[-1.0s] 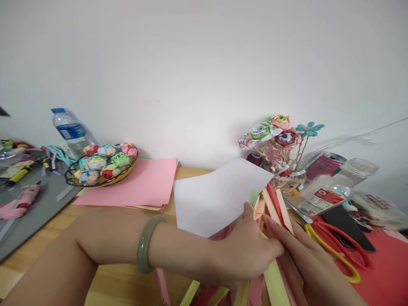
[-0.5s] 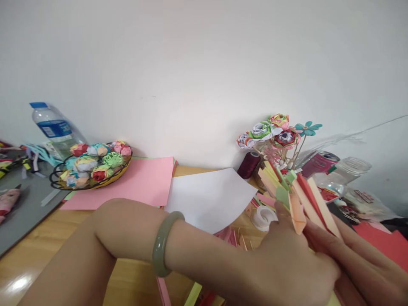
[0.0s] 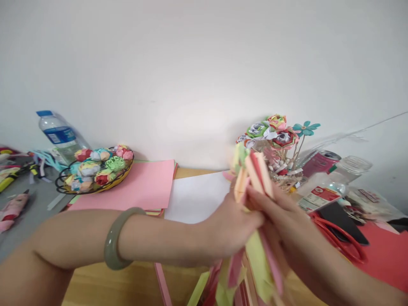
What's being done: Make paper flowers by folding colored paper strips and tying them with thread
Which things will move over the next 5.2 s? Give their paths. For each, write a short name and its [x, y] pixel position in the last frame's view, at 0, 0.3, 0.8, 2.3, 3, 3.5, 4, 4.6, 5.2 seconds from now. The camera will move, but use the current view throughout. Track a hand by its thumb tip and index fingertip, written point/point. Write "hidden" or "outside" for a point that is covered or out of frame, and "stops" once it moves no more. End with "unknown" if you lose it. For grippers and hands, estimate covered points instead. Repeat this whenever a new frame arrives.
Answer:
large bunch of folded paper strips: [253, 221] [214, 217] [207, 204] [207, 204] [207, 204] [207, 204] [207, 204] [207, 204] [212, 200]
small bunch of folded paper strips: [210, 289] [210, 289] [210, 289] [219, 284] [236, 278] [226, 198] hidden hidden hidden
white paper sheet: [198, 197] [198, 197] [211, 199] [212, 195] stops
folded pink paper strip: hidden hidden hidden hidden hidden [234, 288] [237, 263] [239, 240] [240, 247]
left hand: [259, 209]/[259, 176] [220, 213]/[224, 191] [174, 228]/[184, 213] [197, 298]/[207, 268] outside/[235, 256] [224, 208]/[231, 177] [167, 298]/[197, 259] [184, 245]/[194, 242] [201, 196]/[203, 195]
right hand: [251, 186]/[242, 172] [221, 190]/[217, 184] [249, 219]/[236, 209] unknown

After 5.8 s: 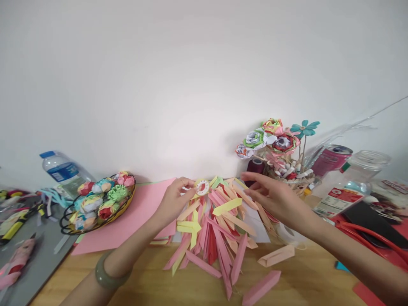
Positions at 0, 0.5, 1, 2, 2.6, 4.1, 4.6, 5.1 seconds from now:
large bunch of folded paper strips: [214, 223] [214, 223] [214, 223] [221, 228] [219, 228] [217, 238] [221, 219] [219, 216]
patterned tape roll: [202, 187] [359, 237] [380, 287] stops
white plastic thread spool: [290, 234] [290, 234] [290, 234] [290, 234] [290, 234] outside [383, 219] [292, 198]
folded peach paper strip: [277, 256] [277, 256] [277, 256] [277, 256] [269, 275] [250, 242] hidden hidden
folded pink paper strip: [261, 288] [266, 286] [244, 247] hidden hidden hidden hidden hidden
left hand: [198, 187]/[198, 190] outside/[284, 275] [272, 281]/[280, 272] [239, 211]/[242, 207] [221, 200]/[224, 195] [238, 236]/[242, 227] [252, 256]/[249, 252] [257, 265]/[251, 252]
right hand: [247, 188]/[240, 176] [358, 224]/[345, 221] [308, 209]/[283, 203] [259, 206]/[258, 199] [285, 269]/[267, 265] outside [399, 224]/[382, 207] [298, 205]/[286, 194]

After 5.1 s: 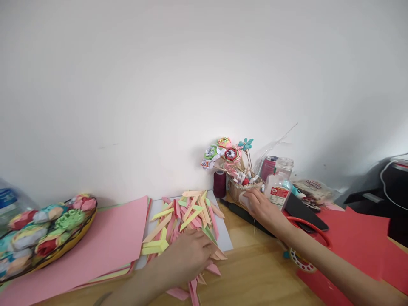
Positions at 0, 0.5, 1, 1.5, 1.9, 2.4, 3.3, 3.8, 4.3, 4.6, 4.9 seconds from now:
large bunch of folded paper strips: [185, 226] [181, 228] [180, 231] [176, 248] [168, 246] [169, 242] [178, 240] [162, 231] stops
thin stack of folded paper strips: hidden hidden hidden hidden hidden hidden [211, 212] [192, 215] [162, 201] [159, 200] [157, 202]
left hand: [217, 266]/[214, 256] [214, 267]/[214, 259] [212, 262]/[213, 258] [181, 203]/[189, 201] [180, 198]/[185, 199] [181, 212]/[188, 214] [180, 209]/[181, 205] [194, 209]/[200, 214] [167, 187]/[170, 192] [166, 187]/[166, 193] [168, 188]/[165, 198]
right hand: [250, 205]/[241, 197] [241, 207]/[236, 196] [239, 206]/[237, 202] [202, 213]/[197, 216] [197, 232]/[199, 235] [201, 238]/[206, 248] [210, 210]/[205, 207] [197, 237]/[190, 220] [193, 245]/[192, 251] [177, 263]/[177, 264] [179, 257]/[178, 261]

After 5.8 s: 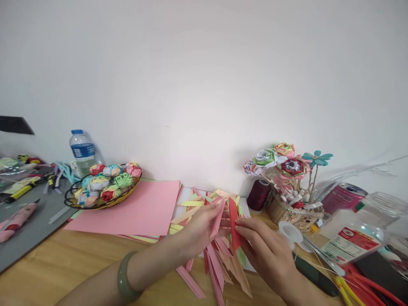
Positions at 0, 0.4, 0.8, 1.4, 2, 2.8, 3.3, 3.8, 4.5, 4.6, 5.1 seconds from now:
thin stack of folded paper strips: [217, 218] [225, 222] [222, 224] [222, 219] [225, 222] [229, 219] [228, 220] [227, 221] [230, 220] stops
folded red paper strip: [234, 223] [228, 228] [223, 232] [219, 220] hidden hidden hidden hidden hidden hidden hidden
left hand: [226, 203]/[232, 210] [228, 207]/[240, 217] [229, 210]/[234, 210] [226, 209]/[228, 209] [225, 200]/[238, 206] [233, 218]/[234, 215] [233, 218]/[236, 218] [231, 217]/[232, 217] [231, 218]/[233, 213] [231, 217]/[232, 212] [230, 215]/[233, 207]
right hand: [242, 236]/[234, 231] [233, 244]/[217, 237] [229, 227]/[224, 221] [233, 221]/[227, 221] [231, 226]/[224, 228] [233, 227]/[230, 227] [228, 230]/[228, 231] [246, 244]/[250, 255] [238, 226]/[238, 234] [235, 227]/[236, 234] [233, 227]/[232, 227]

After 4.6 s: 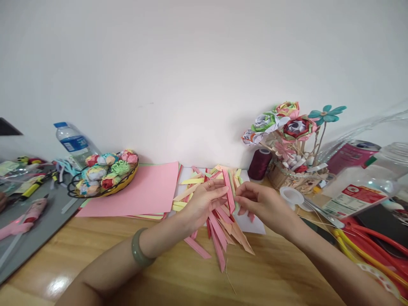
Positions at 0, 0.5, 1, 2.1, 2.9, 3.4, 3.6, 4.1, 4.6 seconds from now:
thin stack of folded paper strips: [228, 190] [228, 190] [227, 193] [230, 195] [226, 192] [236, 206] [236, 204] [235, 205] [229, 194]
left hand: [229, 189]/[231, 184] [228, 187]/[232, 179] [229, 189]/[230, 184] [235, 192]/[241, 189] [230, 187]/[231, 189] [240, 201]/[243, 198] [242, 201]/[245, 197] [244, 205]/[248, 197] [233, 192]/[237, 187]
right hand: [234, 198]/[236, 203] [232, 198]/[232, 198] [227, 199]/[229, 200] [228, 204]/[229, 203] [239, 224]/[242, 231] [242, 195]/[242, 196] [240, 194]/[240, 194] [239, 192]/[239, 190] [250, 225]/[253, 234]

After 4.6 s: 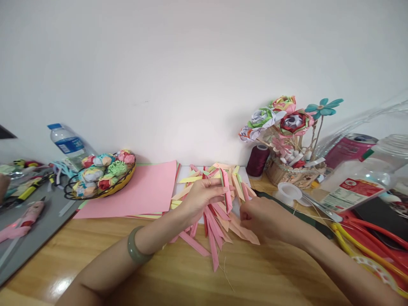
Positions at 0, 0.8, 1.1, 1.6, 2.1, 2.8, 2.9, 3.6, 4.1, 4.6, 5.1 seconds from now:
thin stack of folded paper strips: [227, 191] [233, 196] [233, 196] [222, 187] [227, 189] [229, 197] [229, 197] [230, 194] [227, 179] [223, 184] [230, 191]
left hand: [231, 189]/[235, 185] [238, 196]/[242, 197] [238, 197]/[240, 200] [224, 181]/[223, 181] [231, 187]/[228, 186] [234, 193]/[228, 196] [232, 189]/[227, 194] [232, 187]/[228, 191] [227, 179]/[223, 174] [226, 181]/[225, 176] [229, 187]/[228, 171]
right hand: [249, 222]/[252, 231] [234, 199]/[240, 205] [235, 199]/[241, 204] [229, 194]/[221, 189] [250, 194]/[235, 187] [241, 198]/[233, 203] [240, 196]/[238, 209] [240, 193]/[238, 207] [246, 184]/[241, 197] [234, 191]/[224, 188] [237, 191]/[226, 187]

